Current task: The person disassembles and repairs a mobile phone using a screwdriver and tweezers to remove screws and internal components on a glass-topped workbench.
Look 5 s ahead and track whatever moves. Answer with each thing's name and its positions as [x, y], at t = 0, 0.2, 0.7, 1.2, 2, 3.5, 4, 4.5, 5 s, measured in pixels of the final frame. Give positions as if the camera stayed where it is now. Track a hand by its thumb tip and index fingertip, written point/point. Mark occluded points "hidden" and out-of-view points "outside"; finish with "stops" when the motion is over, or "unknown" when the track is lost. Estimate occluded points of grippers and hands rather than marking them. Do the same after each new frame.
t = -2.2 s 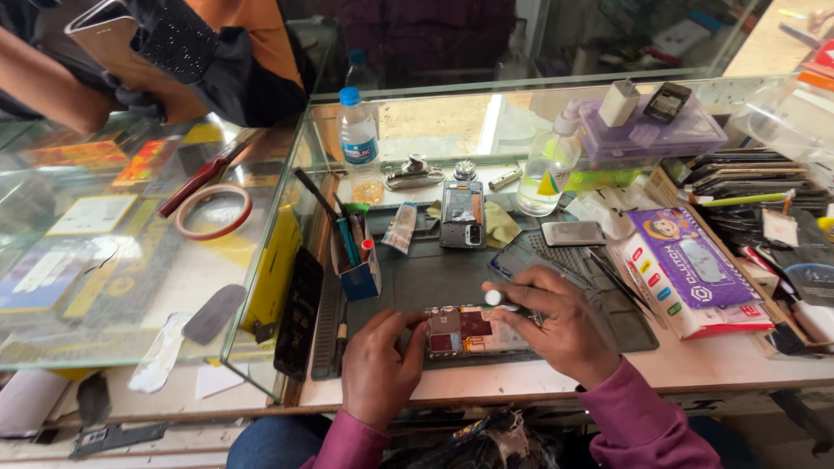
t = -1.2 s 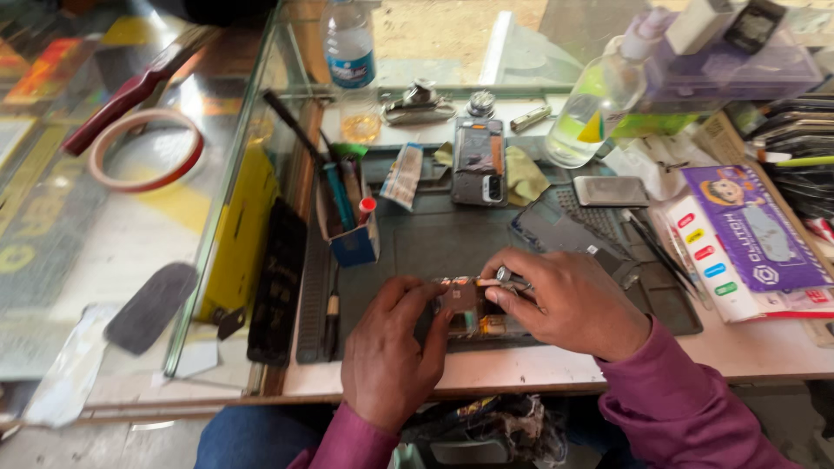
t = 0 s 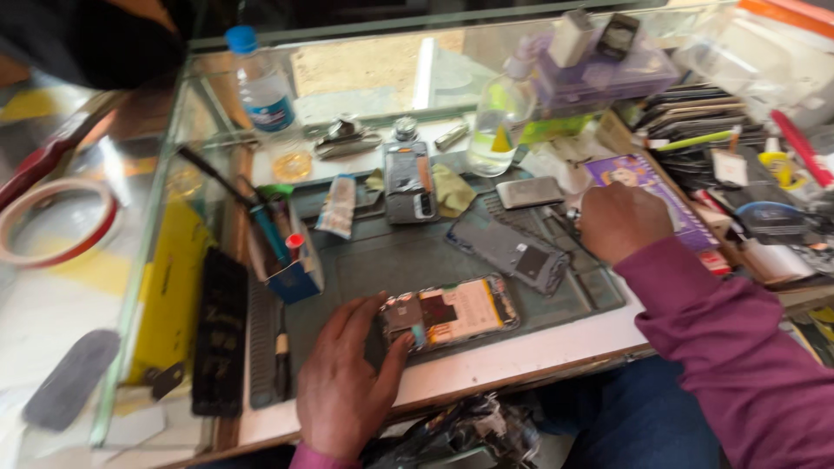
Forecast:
grey precision screwdriver: [576, 215] [571, 220] [584, 176] [604, 175] [598, 247] stops
silver metal tweezers: hidden hidden [577, 239] [577, 239] [529, 320] [503, 336] [499, 353] [500, 345] [498, 344]
left hand: [406, 340]/[378, 296] [408, 341]/[381, 299] [409, 341]/[382, 301] [408, 342]/[381, 301] [415, 344]/[372, 287] [420, 365]/[381, 287] stops
right hand: [586, 221]/[599, 218] [590, 223]/[580, 213] [580, 189]/[581, 163] [588, 183]/[587, 172] [478, 312]/[471, 289] [458, 336]/[460, 323] [463, 343]/[459, 333] [461, 338]/[464, 326] [456, 337]/[463, 328]

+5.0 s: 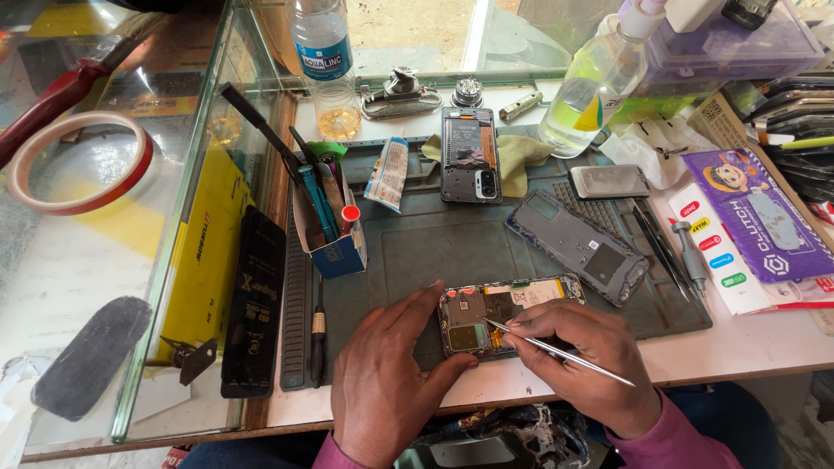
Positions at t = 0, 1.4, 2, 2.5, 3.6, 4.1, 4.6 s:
silver metal tweezers: [560, 353] [562, 354] [549, 372] [549, 372] [550, 375] [552, 373] [557, 364]
right hand: [514, 339]/[523, 331] [514, 343]/[525, 332] [513, 350]/[518, 349] [513, 353]/[515, 347] [514, 355]/[519, 351] [515, 350]/[523, 345] [511, 345]/[521, 336]

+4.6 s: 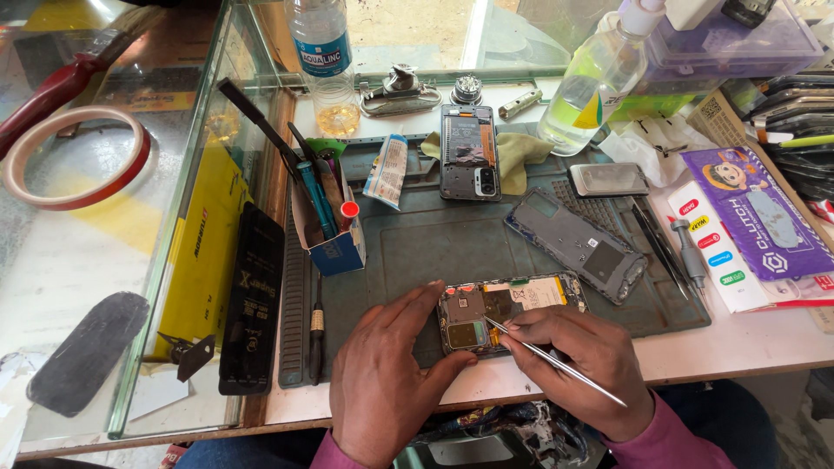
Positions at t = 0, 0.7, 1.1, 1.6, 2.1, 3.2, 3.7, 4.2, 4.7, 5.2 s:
silver metal tweezers: [556, 362] [553, 365] [552, 370] [563, 370] [580, 400] [704, 268] [657, 229] [636, 228] [607, 226] [607, 226]
dark grey phone back cover: [575, 244] [575, 244] [575, 244] [575, 244] [575, 244] [575, 244] [575, 244] [575, 244] [577, 250] [550, 241]
left hand: [471, 363]/[437, 278] [473, 363]/[436, 279] [473, 363]/[437, 281] [474, 363]/[440, 286] [481, 364]/[468, 360] [445, 331]/[427, 343] [447, 331]/[427, 341] [449, 331]/[428, 341] [485, 370]/[427, 329] [475, 374]/[434, 317]
right hand: [511, 342]/[521, 334] [511, 344]/[521, 335] [510, 346]/[516, 336] [519, 348]/[528, 339] [524, 405]/[532, 383] [693, 295]/[719, 263] [647, 242]/[658, 220] [643, 255]/[658, 224] [598, 305]/[603, 230] [589, 284]/[576, 218]

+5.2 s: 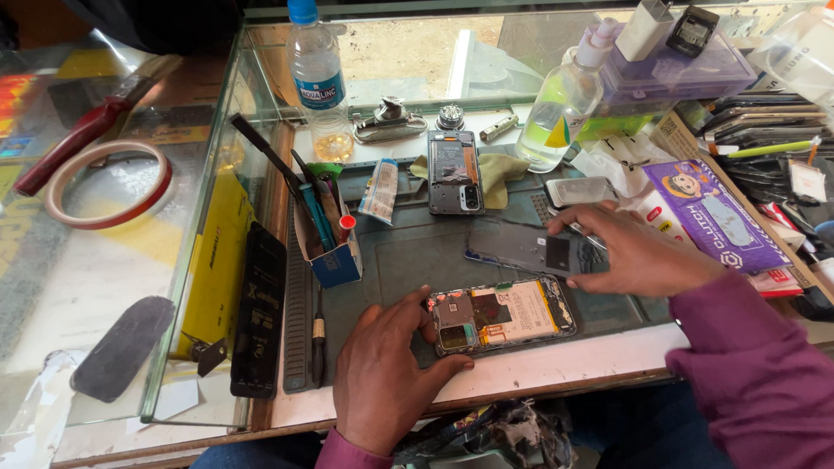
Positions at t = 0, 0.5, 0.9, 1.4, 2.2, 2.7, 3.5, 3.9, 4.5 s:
grey precision screwdriver: [660, 254] [660, 254] [660, 254] [660, 254] [641, 208] [489, 283] [489, 285] [482, 294] [488, 290]
dark grey phone back cover: [530, 248] [487, 250] [469, 247] stops
left hand: [466, 369]/[427, 319] [467, 368]/[419, 344] [467, 367]/[421, 346] [470, 366]/[420, 347] [467, 366]/[421, 340] [467, 363]/[420, 347] stops
right hand: [568, 285]/[553, 225] [535, 273]/[509, 225] [546, 261]/[532, 222] [660, 228]/[655, 216] [644, 200]/[638, 163] [500, 283]/[494, 245] [500, 285]/[494, 246] [475, 313]/[477, 268] [480, 310]/[478, 266]

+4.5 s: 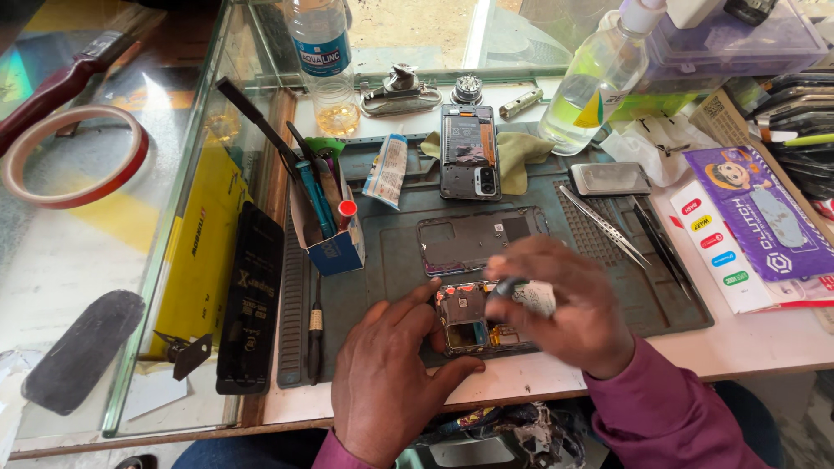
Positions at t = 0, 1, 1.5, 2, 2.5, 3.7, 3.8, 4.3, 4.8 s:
grey precision screwdriver: [504, 290] [503, 288] [509, 284] [519, 273] [473, 308] [465, 319] [462, 323] [463, 333] [461, 322]
left hand: [476, 369]/[426, 350] [476, 368]/[419, 352] [475, 367]/[418, 353] [474, 368]/[420, 355] [468, 370]/[429, 314] [473, 377]/[440, 311] [473, 376]/[452, 303] [428, 366]/[447, 327] [419, 363]/[427, 304]
right hand: [493, 310]/[495, 263] [512, 304]/[500, 250] [514, 302]/[508, 234] [521, 293]/[540, 213] [473, 330]/[475, 256] [455, 347]/[453, 283] [460, 365]/[451, 294] [538, 388]/[451, 306] [516, 378]/[447, 288]

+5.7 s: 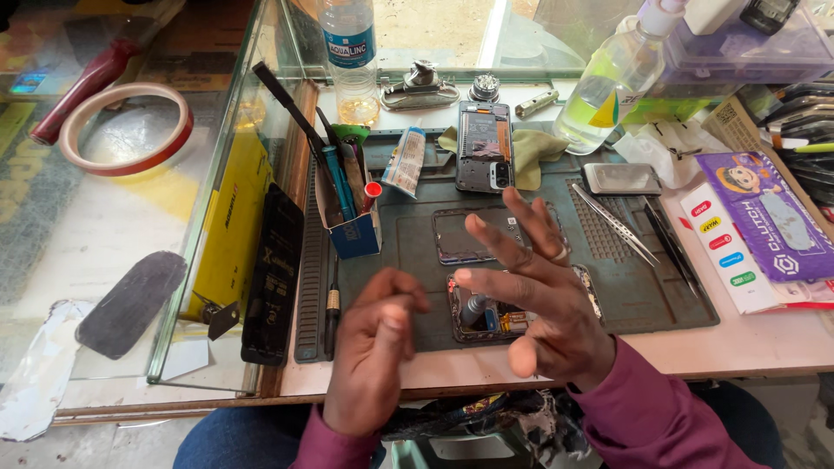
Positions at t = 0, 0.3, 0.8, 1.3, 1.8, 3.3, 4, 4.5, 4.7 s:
grey precision screwdriver: [473, 306] [475, 305] [499, 333] [555, 282] [634, 260] [694, 283] [658, 265] [650, 263] [648, 261]
left hand: [401, 301]/[410, 341] [419, 297]/[420, 322] [427, 305]/[417, 351] [453, 315]/[445, 293] [485, 352]/[447, 256] [488, 341]/[450, 264] [481, 346]/[434, 271] stops
right hand: [524, 365]/[460, 277] [521, 361]/[461, 274] [480, 357]/[450, 307] [569, 277]/[522, 268] [608, 262]/[621, 237] [657, 298]/[736, 235] [634, 280]/[690, 222] [629, 278]/[670, 228] [630, 273]/[667, 225]

